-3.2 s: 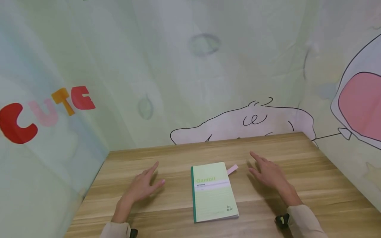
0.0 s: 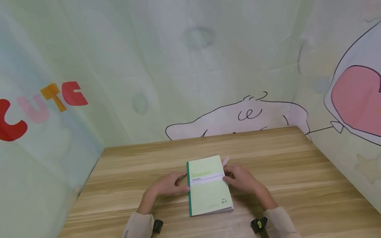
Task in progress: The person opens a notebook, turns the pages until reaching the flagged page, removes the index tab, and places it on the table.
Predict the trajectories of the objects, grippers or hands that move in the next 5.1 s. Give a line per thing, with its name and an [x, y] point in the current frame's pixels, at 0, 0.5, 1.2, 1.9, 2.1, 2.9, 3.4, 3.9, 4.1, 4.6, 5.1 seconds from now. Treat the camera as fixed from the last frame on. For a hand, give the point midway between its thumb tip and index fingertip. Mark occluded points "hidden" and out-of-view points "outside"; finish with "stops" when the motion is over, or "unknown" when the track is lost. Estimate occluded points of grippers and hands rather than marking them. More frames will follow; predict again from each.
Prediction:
green-covered notebook: [209, 184] [209, 184] [208, 184] [208, 183] [208, 183] [206, 184] [206, 185] [205, 186] [205, 186] [204, 186] [198, 186]
left hand: [182, 178] [183, 180] [183, 180] [182, 180] [183, 179] [193, 180] [198, 174] [197, 173] [195, 170] [193, 162] [174, 166]
right hand: [214, 173] [215, 175] [214, 178] [211, 173] [209, 170] [205, 168] [202, 170] [198, 173] [199, 173] [202, 173] [210, 173]

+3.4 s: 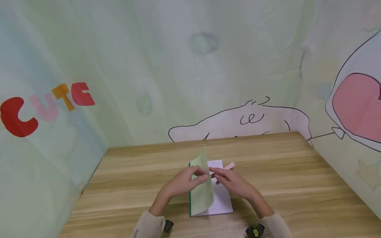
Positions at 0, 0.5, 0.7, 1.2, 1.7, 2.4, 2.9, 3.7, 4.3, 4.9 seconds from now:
green-covered notebook: [208, 186] [207, 187] [207, 187] [206, 187] [199, 187] [190, 187] stops
left hand: [200, 175] [199, 174] [197, 171] [195, 163] [177, 166] [161, 177] [163, 182] [166, 188] [167, 189] [181, 193]
right hand: [204, 171] [200, 174] [201, 174] [204, 175] [212, 174] [213, 177] [214, 178] [215, 180] [215, 177] [215, 180]

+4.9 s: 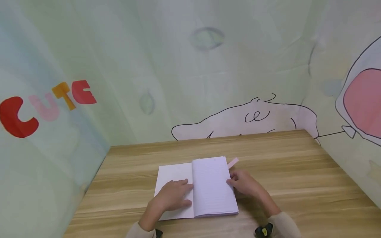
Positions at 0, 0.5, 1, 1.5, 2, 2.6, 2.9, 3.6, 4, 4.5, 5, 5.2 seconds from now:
left hand: [185, 193] [199, 195] [199, 198] [190, 196] [180, 191] [179, 184] [175, 182] [164, 186] [161, 187] [159, 196] stops
right hand: [219, 180] [220, 183] [220, 184] [221, 186] [221, 187] [221, 187] [222, 186] [227, 183] [227, 179] [224, 180] [223, 182] [221, 181]

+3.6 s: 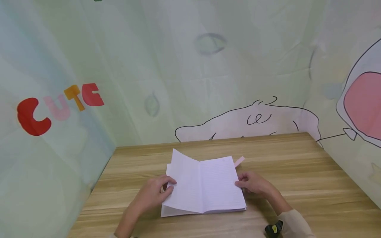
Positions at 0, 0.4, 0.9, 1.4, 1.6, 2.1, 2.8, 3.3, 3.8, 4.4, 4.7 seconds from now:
left hand: [167, 185] [164, 186] [162, 195] [162, 196] [162, 195] [162, 195] [163, 195] [165, 196] [171, 196] [180, 185] [181, 176]
right hand: [229, 183] [228, 179] [226, 180] [225, 182] [223, 182] [225, 185] [224, 182] [221, 172] [214, 172] [203, 171] [195, 175]

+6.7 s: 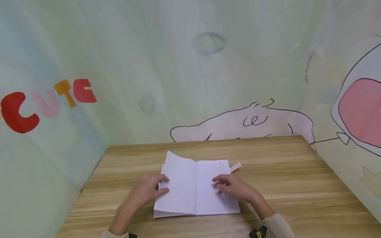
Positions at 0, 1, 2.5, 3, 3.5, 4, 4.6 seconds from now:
left hand: [161, 184] [160, 192] [161, 194] stops
right hand: [207, 183] [220, 179] [218, 182] [219, 181] [222, 179] [219, 179] [217, 176]

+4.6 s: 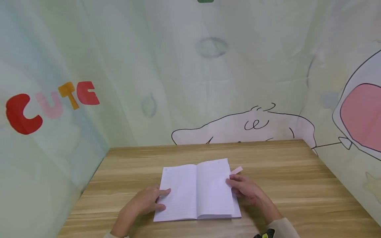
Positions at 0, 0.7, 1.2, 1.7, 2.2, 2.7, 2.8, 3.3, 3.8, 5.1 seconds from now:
left hand: [162, 198] [165, 201] [166, 201] [166, 191] [160, 178] [164, 184] [164, 186] [164, 193] [161, 199] [161, 199]
right hand: [218, 180] [207, 178] [199, 177] [190, 181] [187, 189] [193, 192] [197, 191] [211, 185] [218, 177] [223, 179]

